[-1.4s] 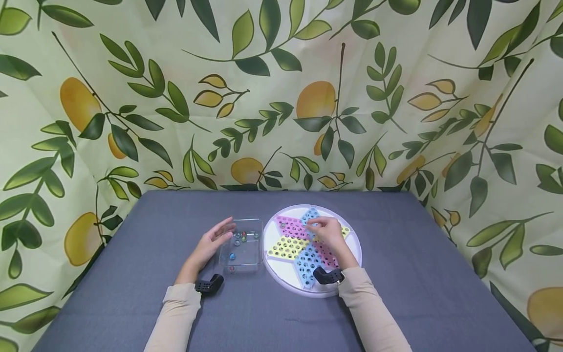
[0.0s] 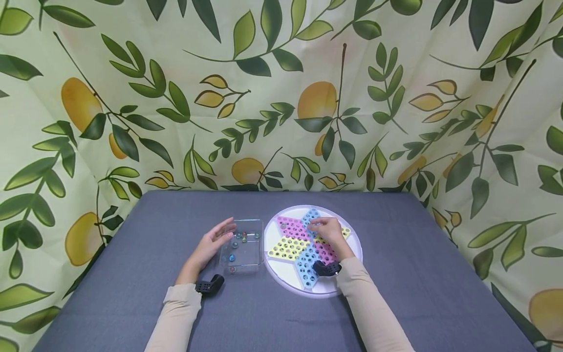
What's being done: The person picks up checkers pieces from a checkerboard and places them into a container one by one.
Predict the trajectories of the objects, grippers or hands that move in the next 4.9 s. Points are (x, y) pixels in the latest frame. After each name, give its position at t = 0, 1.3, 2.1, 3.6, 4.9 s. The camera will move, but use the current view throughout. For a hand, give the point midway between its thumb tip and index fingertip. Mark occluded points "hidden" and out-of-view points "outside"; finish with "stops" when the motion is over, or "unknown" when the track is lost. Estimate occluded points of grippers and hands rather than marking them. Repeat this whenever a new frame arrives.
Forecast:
blue glass marble: (311, 227) (310, 227) (309, 223) (297, 221) (281, 224)
right hand: (313, 226) (312, 227) (311, 224) (299, 223) (281, 227)

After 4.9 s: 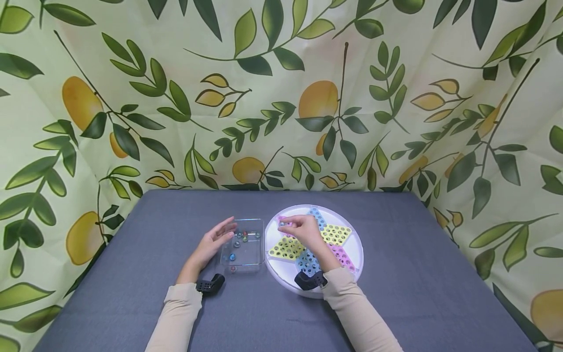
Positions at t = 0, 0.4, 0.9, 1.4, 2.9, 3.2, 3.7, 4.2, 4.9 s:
blue glass marble: (281, 224) (275, 226) (267, 230) (259, 237) (256, 251) stops
right hand: (282, 227) (276, 229) (269, 234) (259, 241) (266, 240) (272, 237) (278, 234) (282, 231) (285, 228)

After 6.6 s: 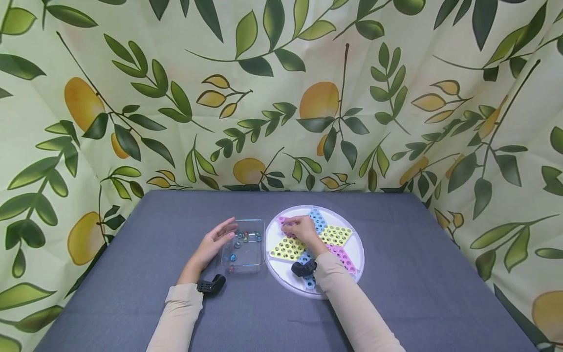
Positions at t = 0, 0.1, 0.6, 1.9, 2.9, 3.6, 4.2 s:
reddish glass marble: (284, 226) (284, 226) (285, 226) (281, 220) (273, 225) (265, 236) hidden
right hand: (285, 227) (285, 228) (286, 227) (282, 222) (273, 228) (265, 239) unknown

